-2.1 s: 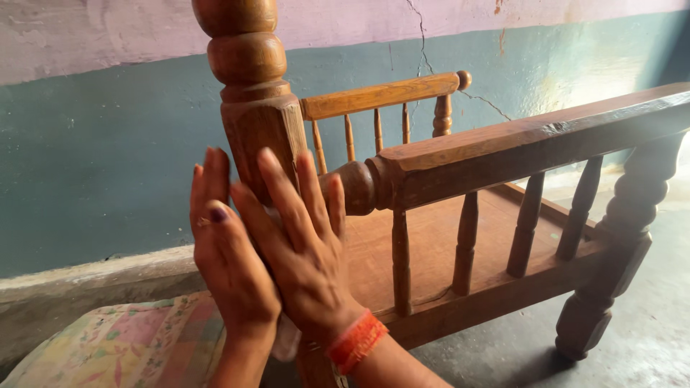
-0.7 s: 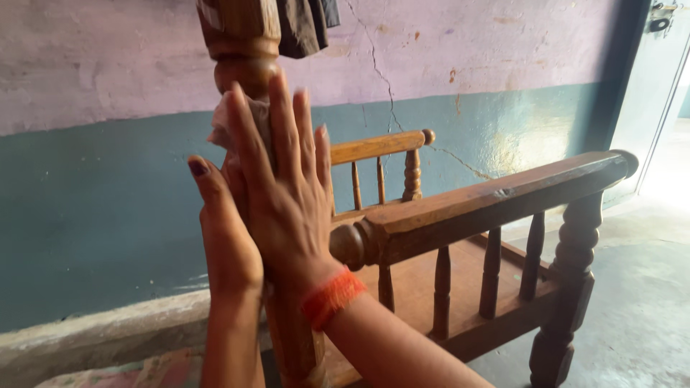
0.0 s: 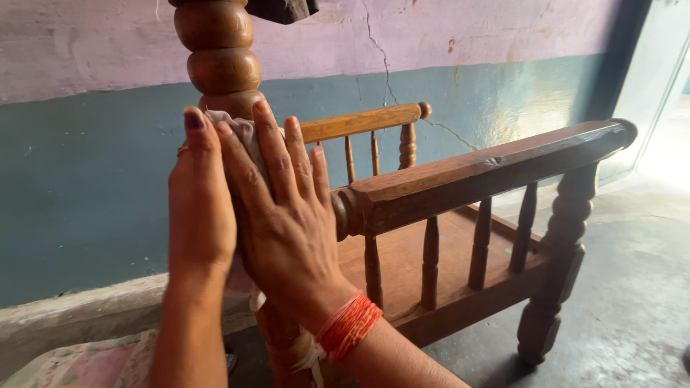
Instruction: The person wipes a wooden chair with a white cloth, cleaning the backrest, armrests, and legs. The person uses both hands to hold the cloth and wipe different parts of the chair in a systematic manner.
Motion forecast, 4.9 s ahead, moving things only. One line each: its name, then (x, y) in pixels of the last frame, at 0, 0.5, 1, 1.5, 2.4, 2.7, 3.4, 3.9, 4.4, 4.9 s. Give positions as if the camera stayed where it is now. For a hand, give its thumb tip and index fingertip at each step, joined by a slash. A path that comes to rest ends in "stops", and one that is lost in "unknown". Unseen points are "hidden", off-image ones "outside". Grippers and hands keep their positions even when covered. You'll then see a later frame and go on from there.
white cloth: (244, 172) (300, 257) (403, 199) (479, 203) (447, 168) (506, 184) (470, 191) (428, 186) (390, 192) (368, 268)
left hand: (188, 119)/(240, 109) (235, 217)/(172, 188) (409, 228)/(381, 169) (450, 225)/(412, 163) (475, 227)/(408, 165) (481, 239)/(419, 167) (468, 261)/(407, 177) (443, 260)/(383, 179) (433, 280)/(357, 194) (426, 338)/(365, 272)
right hand: (247, 210)/(239, 154) (295, 280)/(282, 252) (369, 250)/(379, 201) (488, 176)/(511, 137) (411, 201)/(418, 180) (492, 164)/(504, 144) (455, 187)/(479, 148) (399, 215)/(430, 172) (344, 244)/(365, 193) (362, 317)/(367, 270)

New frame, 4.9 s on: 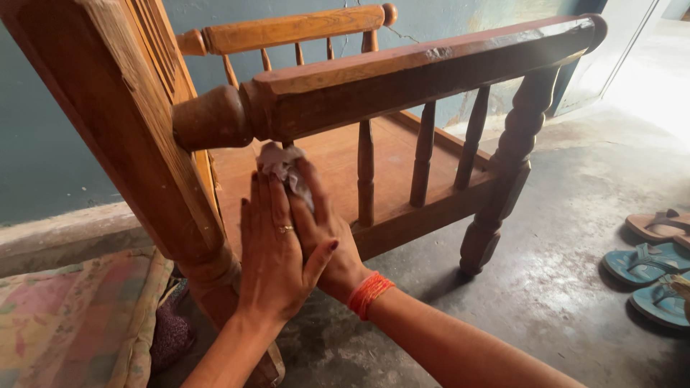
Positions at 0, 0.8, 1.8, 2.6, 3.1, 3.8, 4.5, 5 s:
white cloth: (284, 170) (292, 149) (313, 211) (301, 161) (306, 179) (298, 158) (304, 182) (301, 189)
left hand: (337, 238)/(272, 171) (304, 172)/(284, 150) (327, 220)/(316, 211) (320, 182)/(302, 153) (340, 206)/(306, 174) (322, 174)/(290, 160) (295, 212)/(305, 179) (282, 223)/(280, 206)
right hand: (278, 222)/(281, 172) (280, 181)/(296, 152) (300, 240)/(302, 215) (290, 216)/(283, 199) (288, 235)/(291, 203) (291, 203)/(283, 185) (284, 212)/(296, 180) (307, 222)/(296, 206)

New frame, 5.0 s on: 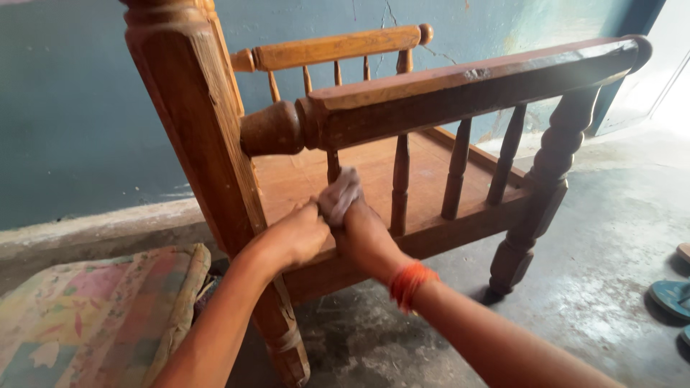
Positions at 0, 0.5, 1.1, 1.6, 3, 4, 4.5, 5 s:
white cloth: (340, 196) (322, 271) (294, 282) (291, 304) (442, 257) (461, 196) (530, 222) (500, 209)
left hand: (322, 226)/(319, 210) (321, 228)/(308, 192) (315, 236)/(316, 239) (320, 231)/(320, 230) (362, 241)/(401, 199) (420, 227)/(445, 177) (430, 258)/(463, 217) (445, 275)/(470, 224)
right hand: (343, 227)/(334, 211) (363, 275)/(360, 259) (311, 285)/(299, 253) (317, 290)/(302, 269) (452, 247)/(454, 233) (453, 196)/(472, 172) (514, 227)/(524, 216) (485, 219)/(493, 212)

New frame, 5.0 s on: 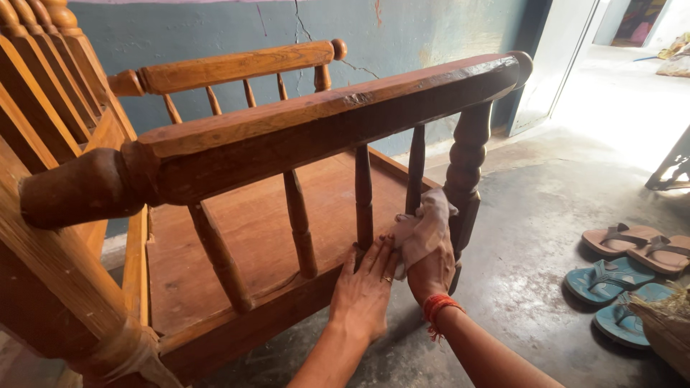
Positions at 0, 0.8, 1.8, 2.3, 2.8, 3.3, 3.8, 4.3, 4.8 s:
white cloth: (423, 228) (461, 240) (439, 244) (360, 290) (315, 273) (379, 263) (329, 277) (362, 251) (408, 242)
left hand: (371, 309)/(392, 249) (402, 281)/(417, 234) (404, 294)/(407, 253) (336, 299)/(327, 261) (316, 292)/(295, 236) (260, 292)/(298, 252) (277, 293)/(311, 260) (298, 298)/(303, 256) (340, 321)/(340, 268)
right hand: (409, 241)/(417, 231) (441, 247)/(450, 229) (423, 251)/(412, 243) (334, 301)/(338, 268) (335, 256)/(355, 220) (389, 256)/(413, 238) (293, 299)/(327, 265) (342, 264)/(379, 240) (400, 237)/(438, 227)

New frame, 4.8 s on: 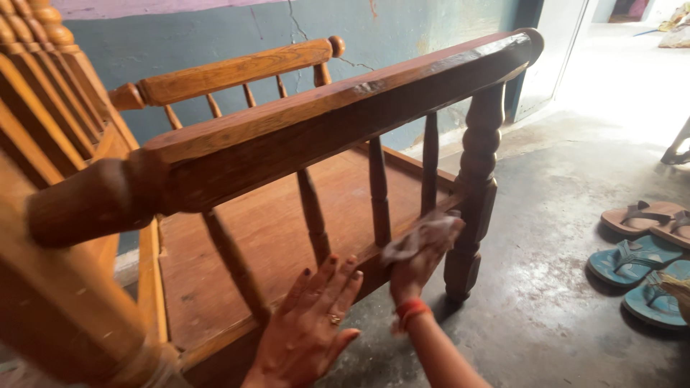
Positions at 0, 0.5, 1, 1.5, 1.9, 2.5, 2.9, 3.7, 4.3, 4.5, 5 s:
white cloth: (420, 237) (345, 268) (420, 235) (397, 253) (416, 233) (396, 279) (324, 322) (269, 364) (243, 377) outside outside
left hand: (360, 328)/(354, 271) (433, 267)/(424, 219) (428, 283)/(411, 224) (417, 293)/(400, 240) (405, 307)/(383, 252) (343, 377)/(314, 307) outside/(286, 309) outside/(205, 341) outside/(187, 367) outside/(175, 360) outside
right hand: (412, 233)/(450, 219) (359, 282)/(384, 248) (378, 268)/(405, 239) (379, 298)/(366, 272) (418, 237)/(418, 228) (370, 282)/(409, 259) (282, 359)/(279, 325) (247, 382)/(278, 339) outside/(207, 372) outside/(223, 359) outside

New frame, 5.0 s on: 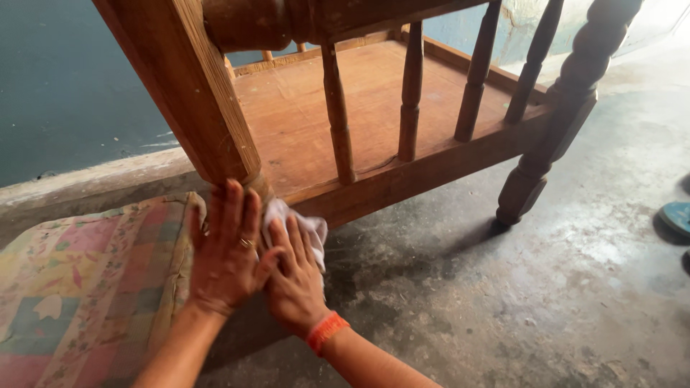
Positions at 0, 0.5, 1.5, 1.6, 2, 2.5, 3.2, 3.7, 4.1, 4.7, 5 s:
white cloth: (296, 230) (298, 234) (360, 193) (374, 187) (428, 164) (488, 139) (522, 142) (571, 145) (541, 169) (549, 167) (551, 170)
left hand: (286, 250)/(251, 191) (276, 245)/(225, 196) (377, 229)/(357, 163) (389, 222)/(374, 158) (463, 200)/(456, 137) (488, 191)/(479, 129) (529, 187)/(519, 125) (578, 181)/(572, 135) (556, 194)/(540, 154) (567, 188)/(549, 162) (570, 186)/(546, 159)
right hand: (264, 265)/(254, 231) (263, 270)/(258, 232) (309, 219)/(322, 177) (322, 223)/(328, 179) (395, 178)/(425, 142) (449, 152)/(471, 131) (503, 160)/(530, 135) (500, 184)/(498, 174) (511, 189)/(515, 180) (528, 166)/(527, 158) (535, 168)/(544, 155)

